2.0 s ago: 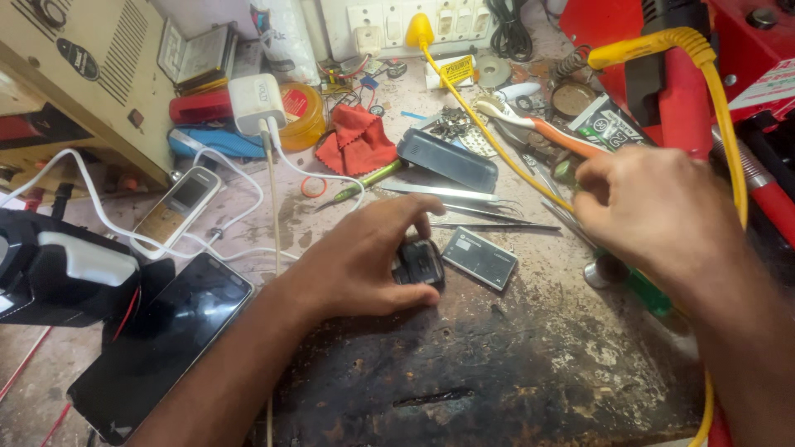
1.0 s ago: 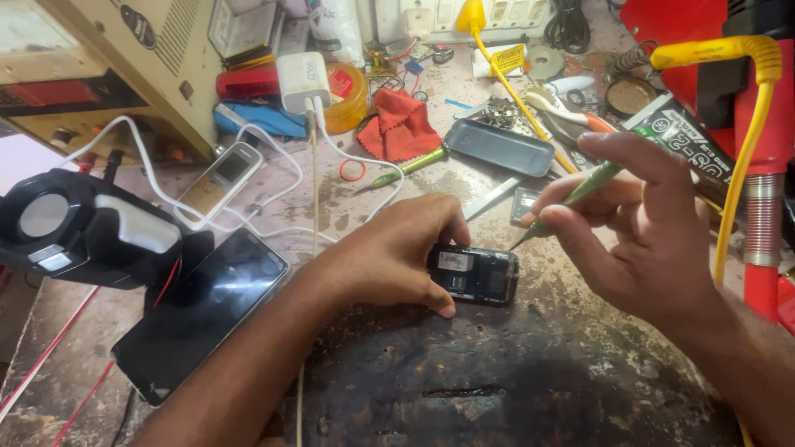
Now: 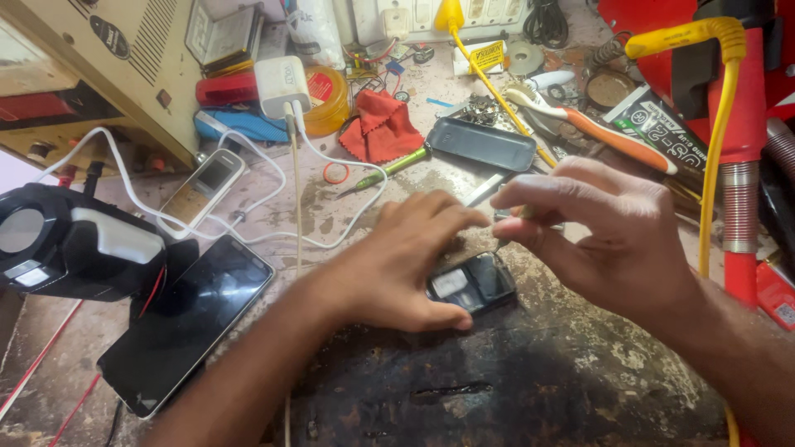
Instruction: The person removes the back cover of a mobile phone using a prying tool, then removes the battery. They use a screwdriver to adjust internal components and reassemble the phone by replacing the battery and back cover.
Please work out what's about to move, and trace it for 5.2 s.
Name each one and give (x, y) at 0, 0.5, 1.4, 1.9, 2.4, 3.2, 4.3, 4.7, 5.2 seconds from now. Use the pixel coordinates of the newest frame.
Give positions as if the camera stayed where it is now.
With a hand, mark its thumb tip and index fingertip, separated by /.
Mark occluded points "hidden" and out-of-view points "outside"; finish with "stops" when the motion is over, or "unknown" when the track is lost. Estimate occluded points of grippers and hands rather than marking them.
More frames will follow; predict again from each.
small black keypad phone: (472, 284) (473, 277) (460, 269) (443, 272) (439, 275) (439, 276) (458, 280) (434, 245) (450, 266)
green precision screwdriver: (512, 223) (496, 231) (521, 221) (516, 226) (513, 217) (515, 215) (537, 183) (558, 162) (528, 193)
flat metal prying tool: (484, 190) (484, 190) (484, 190) (473, 182) (452, 180) stops
left hand: (459, 328)/(487, 222) (450, 308)/(497, 200) (449, 224)/(463, 175) (426, 219)/(436, 193) (412, 237)/(411, 212) (414, 238)/(414, 212) (446, 342)/(455, 267) (415, 232)/(427, 216) (447, 296)/(425, 255)
right hand: (498, 231)/(499, 200) (495, 238)/(476, 209) (532, 215)/(506, 190) (529, 226)/(505, 204) (527, 215)/(505, 183) (535, 223)/(508, 185) (539, 204)/(546, 122) (550, 173)/(580, 87) (526, 202)/(530, 125)

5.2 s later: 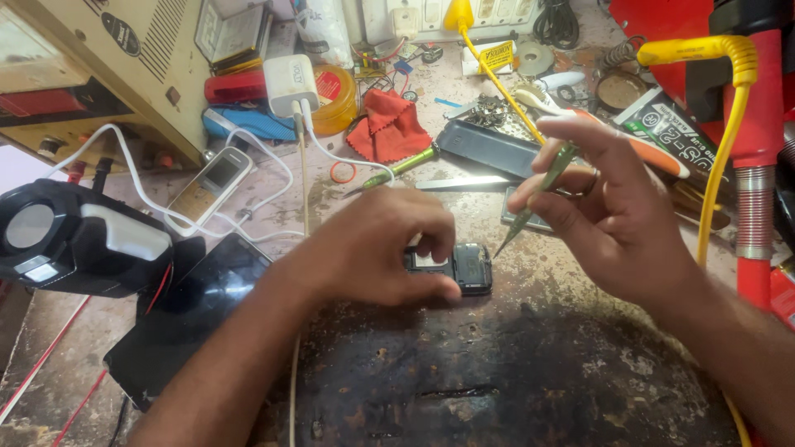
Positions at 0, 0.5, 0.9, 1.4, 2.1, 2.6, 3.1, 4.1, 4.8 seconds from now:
small black keypad phone: (457, 269) (451, 271) (450, 272) (450, 269) (449, 269) (473, 279) (462, 262) (461, 261) (451, 277)
green precision screwdriver: (537, 197) (526, 222) (521, 242) (523, 249) (535, 246) (508, 267) (513, 265) (522, 261) (514, 282)
left hand: (454, 300)/(432, 258) (426, 311)/(448, 244) (426, 308)/(445, 245) (425, 306)/(444, 243) (426, 305)/(445, 242) (501, 322)/(507, 243) (509, 288)/(522, 272) (500, 286)/(503, 205) (434, 233)/(440, 150)
right hand: (534, 206)/(539, 129) (523, 231)/(518, 167) (510, 255)/(502, 209) (513, 275)/(513, 230) (518, 273)/(532, 230) (505, 291)/(512, 243) (510, 275)/(492, 244) (517, 278)/(497, 243) (523, 304)/(503, 283)

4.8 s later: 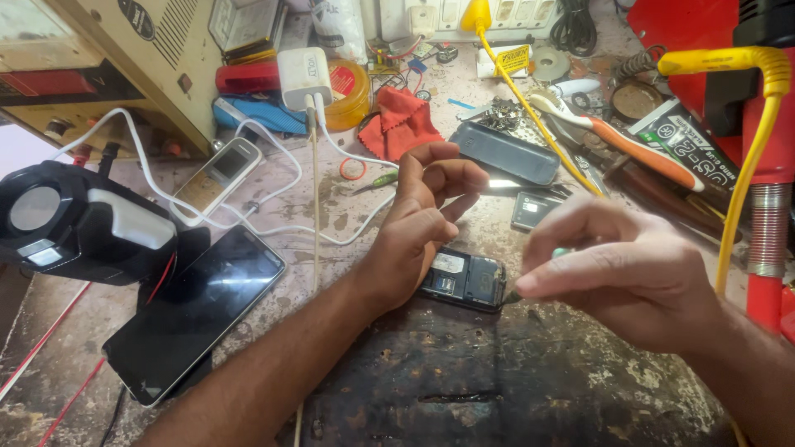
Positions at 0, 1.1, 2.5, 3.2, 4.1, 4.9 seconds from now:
small black keypad phone: (461, 278) (470, 279) (451, 280) (472, 290) (480, 291) (471, 321)
green precision screwdriver: (528, 286) (573, 197) (571, 205) (571, 202) (545, 221) (604, 183)
left hand: (446, 232)/(455, 150) (477, 303)/(472, 250) (433, 320)/(430, 243) (435, 333)/(460, 256) (396, 333)/(409, 258) (474, 372)/(530, 296)
right hand: (536, 308)/(517, 286) (588, 185)/(588, 146) (562, 203)/(571, 138) (565, 196)/(589, 137) (530, 227)/(553, 176) (603, 173)/(655, 114)

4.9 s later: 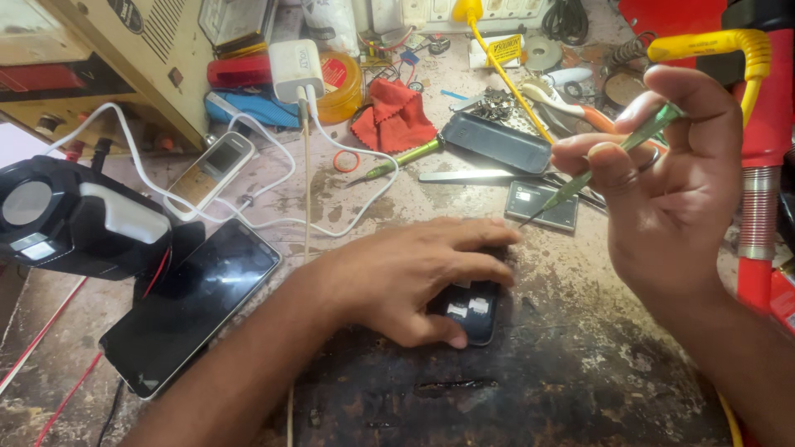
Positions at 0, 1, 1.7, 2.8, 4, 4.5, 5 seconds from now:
small black keypad phone: (467, 308) (462, 271) (466, 272) (466, 276) (468, 278) (468, 276) (463, 269)
green precision screwdriver: (599, 165) (532, 216) (530, 223) hidden hidden (524, 232) (521, 236)
left hand: (470, 357)/(526, 281) (463, 312)/(495, 259) (462, 309)/(494, 254) (514, 253)/(531, 230) (529, 244)/(533, 240) (483, 243)/(500, 175) (457, 218)/(461, 158)
right hand: (598, 155)/(649, 94) (513, 214)/(523, 178) (512, 237)/(506, 202) (529, 227)/(506, 193) (507, 234)/(492, 192) (535, 239)/(508, 195) (535, 236)/(524, 223)

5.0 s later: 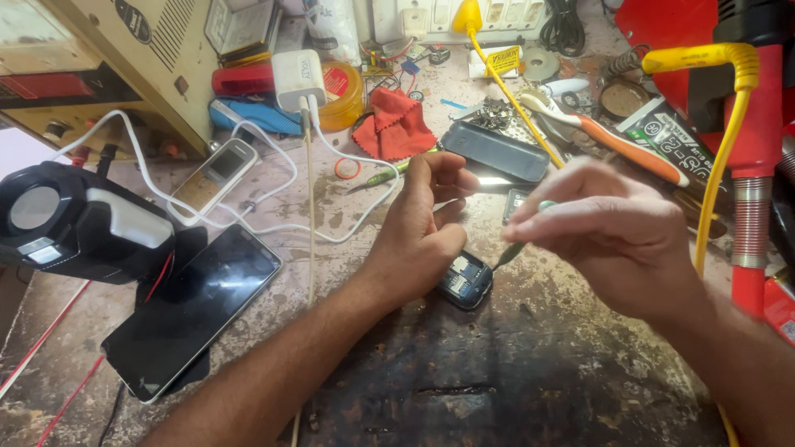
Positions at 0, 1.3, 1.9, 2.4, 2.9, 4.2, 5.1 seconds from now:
small black keypad phone: (461, 278) (450, 269) (450, 246) (449, 296) (418, 283) (432, 280) (449, 282)
green precision screwdriver: (515, 246) (553, 194) (561, 189) (551, 204) (511, 261) (480, 278) (498, 249)
left hand: (455, 228)/(459, 170) (428, 300)/(450, 249) (431, 218)/(419, 232) (441, 341)/(437, 262) (389, 311)/(415, 256) (420, 313)/(435, 253) (471, 316)/(479, 288)
right hand: (529, 246)/(518, 233) (557, 183)/(560, 121) (562, 177)/(581, 113) (553, 197)/(559, 135) (492, 282)/(472, 210) (480, 282)/(502, 289) (485, 265)/(477, 226)

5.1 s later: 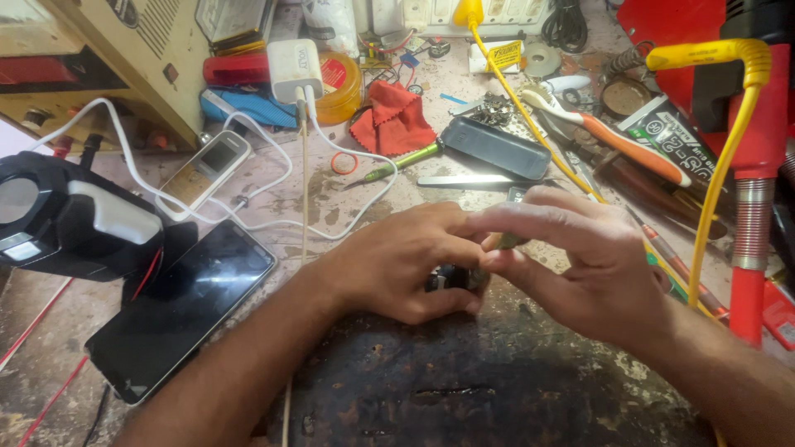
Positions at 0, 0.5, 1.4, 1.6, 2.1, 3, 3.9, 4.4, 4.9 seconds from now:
small black keypad phone: (447, 278) (442, 272) (447, 287) (446, 287) (433, 276) (434, 273) (454, 251) (445, 219) (483, 223)
green precision screwdriver: (501, 245) hidden hidden (477, 287) (487, 275) (484, 270) (542, 195) (520, 216) hidden
left hand: (470, 313)/(478, 284) (474, 314)/(464, 287) (455, 321)/(479, 284) (442, 319)/(493, 276) (424, 308)/(439, 247) (429, 308)/(442, 242) (459, 236)/(458, 210) (455, 234)/(444, 203) (488, 280)/(461, 238)
right hand: (487, 261)/(480, 221) (474, 322)/(459, 277) (498, 289)/(477, 267) (503, 302)/(492, 293) (518, 279)/(502, 279) (494, 291)/(472, 241) (541, 185)/(551, 121) (499, 238)/(487, 194) (498, 269)/(484, 196)

